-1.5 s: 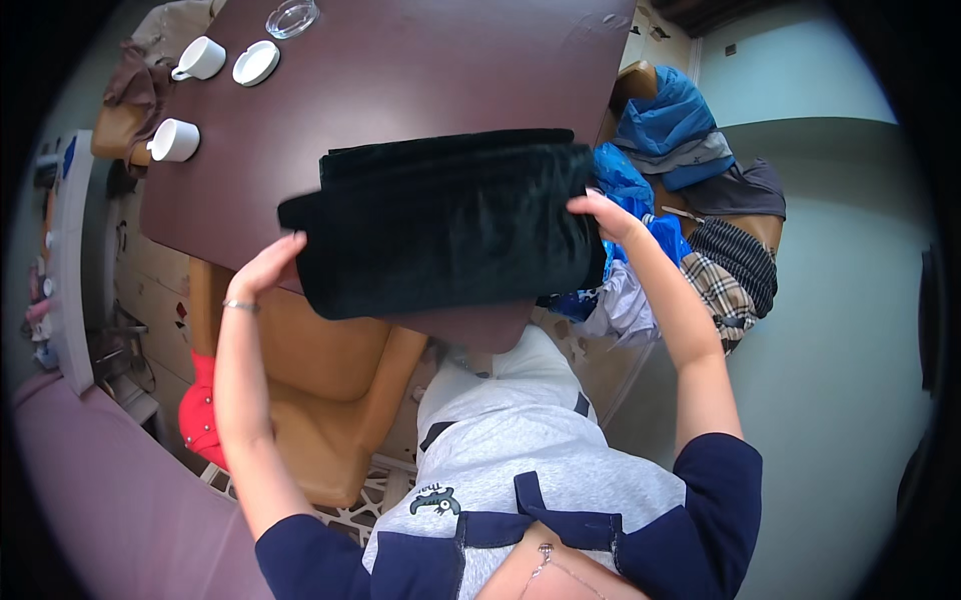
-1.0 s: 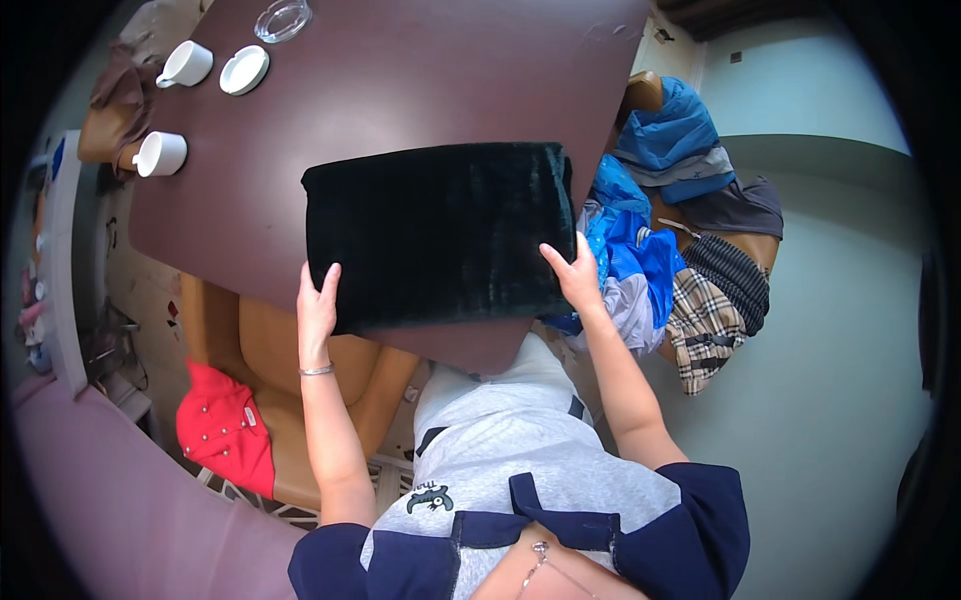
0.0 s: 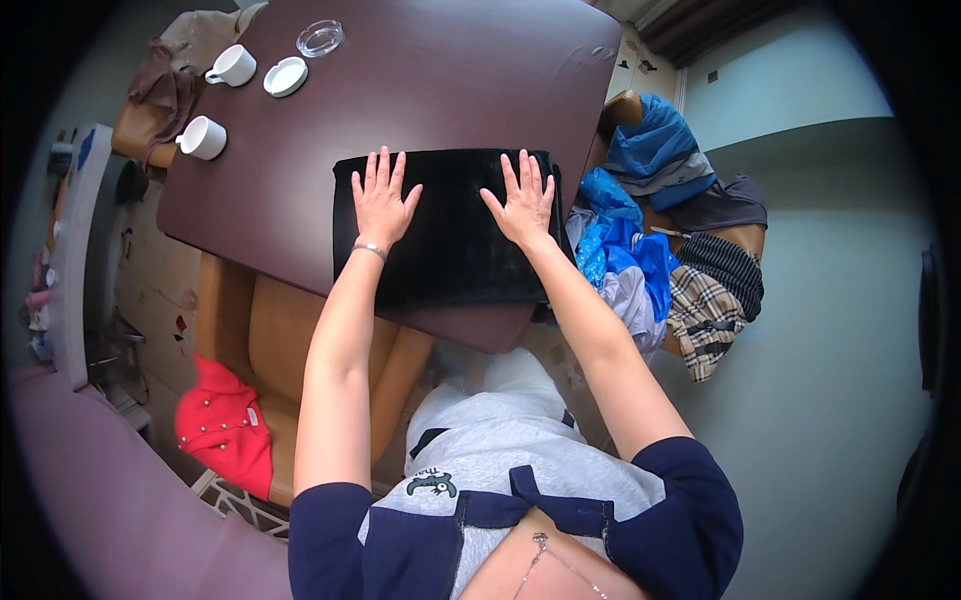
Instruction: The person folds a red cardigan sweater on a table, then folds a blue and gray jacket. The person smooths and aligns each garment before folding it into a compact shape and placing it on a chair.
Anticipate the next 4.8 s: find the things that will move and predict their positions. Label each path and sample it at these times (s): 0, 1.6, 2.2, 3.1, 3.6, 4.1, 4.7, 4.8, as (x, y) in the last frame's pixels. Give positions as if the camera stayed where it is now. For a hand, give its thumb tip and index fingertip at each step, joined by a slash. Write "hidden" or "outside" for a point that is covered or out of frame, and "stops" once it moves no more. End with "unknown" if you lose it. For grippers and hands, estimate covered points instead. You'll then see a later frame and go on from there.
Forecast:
dark green velvet garment: (447, 231) (315, 373) (318, 382) (326, 353) (321, 375) (310, 372) stops
red buttoned cardigan: (224, 429) (224, 429) (224, 429) (224, 429) (224, 429) (224, 429) (189, 491) (187, 522)
left hand: (418, 186)/(402, 151) (379, 402)/(376, 392) (360, 410)/(361, 399) (354, 425)/(349, 410) (373, 377)/(383, 371) (285, 435)/(261, 433) (178, 514)/(174, 500) (168, 543)/(159, 527)
right hand: (485, 192)/(505, 155) (267, 332)/(248, 324) (278, 353)/(271, 348) (315, 296)/(301, 264) (275, 353)/(259, 350) (352, 396)/(330, 382) (382, 369)/(368, 351) (372, 384)/(354, 359)

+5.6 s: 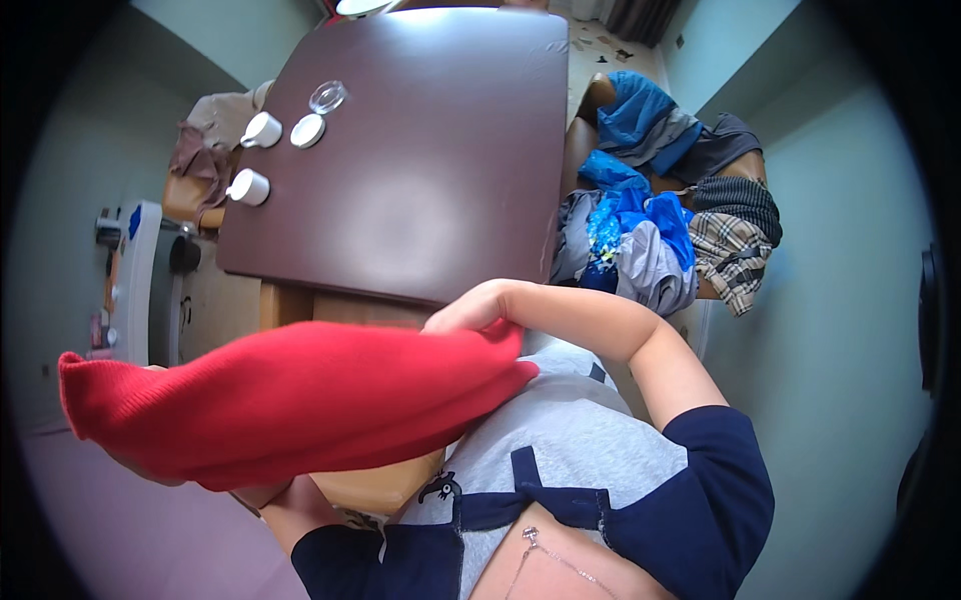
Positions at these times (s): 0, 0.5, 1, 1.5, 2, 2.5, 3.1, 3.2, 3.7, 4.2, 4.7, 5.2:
red buttoned cardigan: (293, 402) (383, 122) (372, 38) (445, 178) (444, 180) (456, 197) (466, 209) stops
left hand: (118, 389)/(116, 357) (138, 183)/(141, 169) (192, 61)/(194, 52) (385, 286)/(393, 277) (506, 264)/(498, 238) (513, 294)/(510, 280) (470, 283)/(454, 277) (472, 285)/(456, 279) (474, 279)/(462, 272) (469, 274)/(460, 268) (468, 277)/(456, 273) (469, 255)/(440, 234)
right hand: (426, 355)/(406, 367) (554, 80)/(539, 76) outside (557, 215)/(552, 210) (535, 243)/(528, 233) (522, 195)/(526, 190) (507, 110)/(517, 108) (491, 115)/(496, 101) (459, 121)/(455, 112) (457, 108)/(463, 103) (478, 111)/(473, 100) (468, 174)/(461, 146)

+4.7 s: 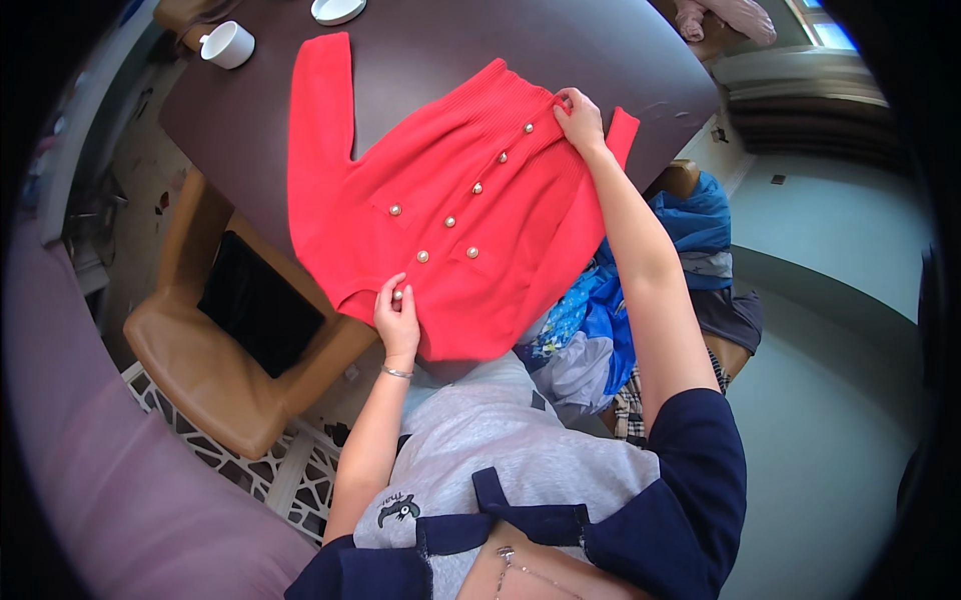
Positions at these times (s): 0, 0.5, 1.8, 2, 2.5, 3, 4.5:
red buttoned cardigan: (458, 210) (450, 209) (420, 209) (420, 210) (449, 232) (425, 212) (437, 226)
left hand: (409, 289)/(399, 275) (425, 264)/(409, 224) (417, 338)/(431, 319) (423, 342)/(432, 328) (443, 357)/(452, 341) (372, 254)/(368, 243) (352, 273)/(358, 242)
right hand: (552, 108)/(557, 91) (485, 176)/(501, 140) (562, 200)/(588, 203) (555, 177)/(594, 172) (607, 219)/(638, 213) (565, 140)/(588, 148) (551, 337)/(543, 323)

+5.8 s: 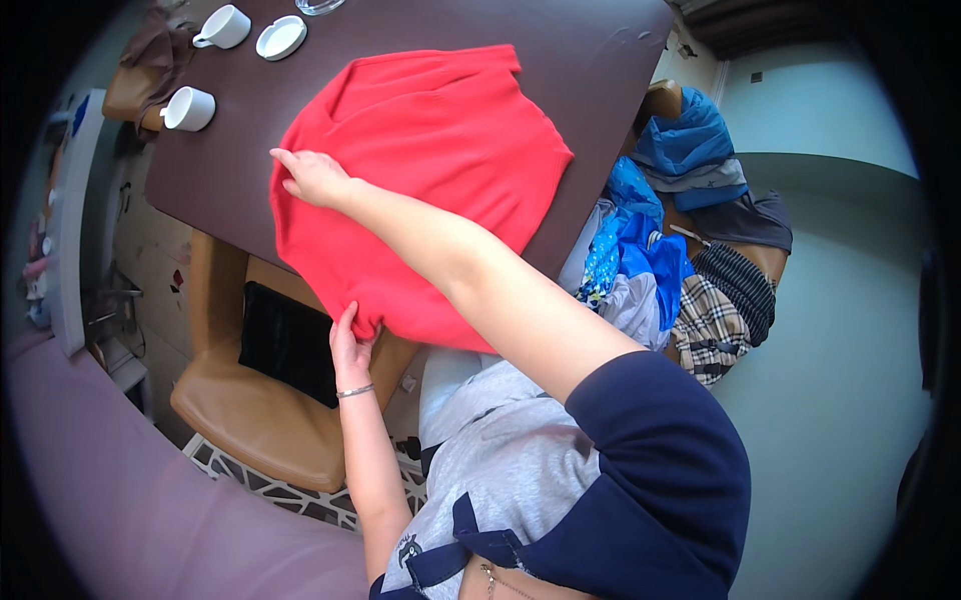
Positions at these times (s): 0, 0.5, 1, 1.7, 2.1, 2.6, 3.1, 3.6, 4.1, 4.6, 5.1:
red buttoned cardigan: (425, 180) (416, 199) (428, 208) (424, 181) (428, 182) (402, 182) (417, 179) (428, 184) (424, 197) (425, 198) (414, 203)
left hand: (355, 303)/(356, 296) (411, 323)/(419, 319) (395, 324)/(409, 316) (385, 263)/(362, 234) (382, 267)/(353, 235) (414, 242)/(404, 219) (369, 264)/(314, 272) (336, 268)/(334, 263) (342, 254)/(338, 256) (343, 261)/(330, 253) (435, 249)/(428, 228)
right hand: (294, 180)/(285, 151) (566, 168)/(581, 166) (599, 165)/(596, 170) (514, 323)/(518, 302) (546, 198)/(520, 165) (410, 46)/(406, 50) (525, 104)/(560, 91) (586, 183)/(584, 180) (583, 176)/(585, 176) (558, 162)/(574, 149) (503, 147)/(493, 140)

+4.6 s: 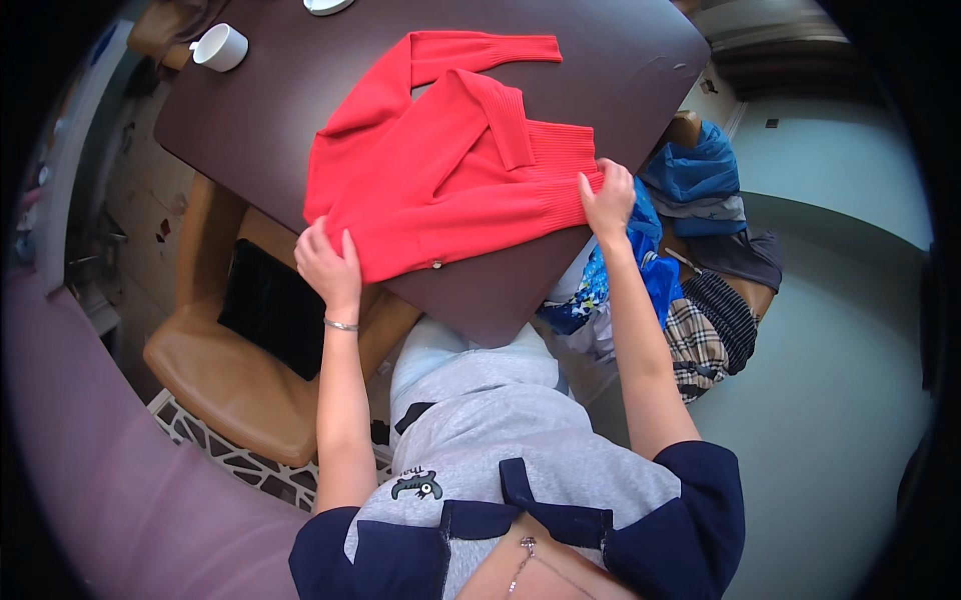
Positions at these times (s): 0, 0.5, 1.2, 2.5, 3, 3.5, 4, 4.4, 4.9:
red buttoned cardigan: (443, 180) (435, 182) (463, 190) (452, 190) (449, 209) (434, 209) (466, 212) (446, 213) (444, 211)
left hand: (348, 230)/(336, 218) (443, 232)/(440, 210) (422, 278)/(423, 260) (350, 121)/(358, 98) (399, 244)/(391, 209) (397, 230)/(381, 187) (458, 254)/(449, 218) (480, 273)/(479, 245) (430, 250)/(434, 232)
right hand: (577, 168)/(595, 160) (541, 143)/(531, 135) (619, 241)/(607, 227) (544, 130)/(548, 124) (471, 151)/(479, 142) (558, 141)/(525, 102) (589, 251)/(589, 253) (431, 191)/(423, 172) (457, 199)/(442, 174)

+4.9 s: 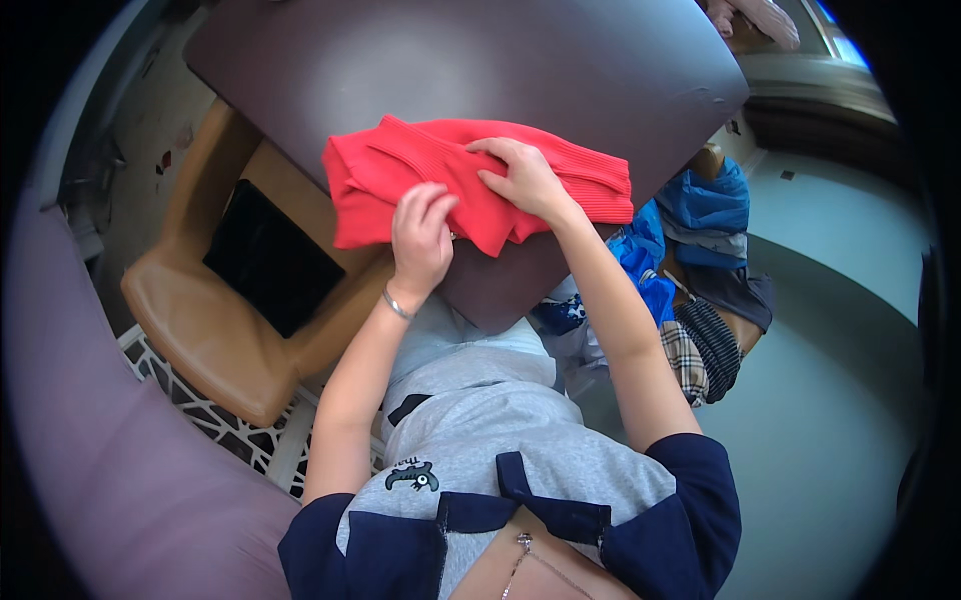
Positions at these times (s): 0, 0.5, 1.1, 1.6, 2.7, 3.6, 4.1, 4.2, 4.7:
red buttoned cardigan: (468, 183) (490, 182) (493, 181) (479, 179) (472, 173) (491, 184) (495, 188) (497, 183) (471, 154)
left hand: (447, 218)/(455, 201) (464, 171)/(453, 134) (414, 112)/(398, 114) (438, 167)/(432, 135) (532, 158)/(544, 130) (530, 283)/(547, 273) (503, 292)/(519, 274) (483, 261)/(495, 247) (440, 198)/(434, 187)
right hand: (484, 174)/(474, 146) (521, 217)/(530, 196) (497, 191)/(503, 180) (514, 184)/(529, 155) (618, 155)/(618, 148) (601, 255)/(606, 254) (617, 321)/(601, 283) (622, 304)/(606, 260) (521, 139)/(532, 144)

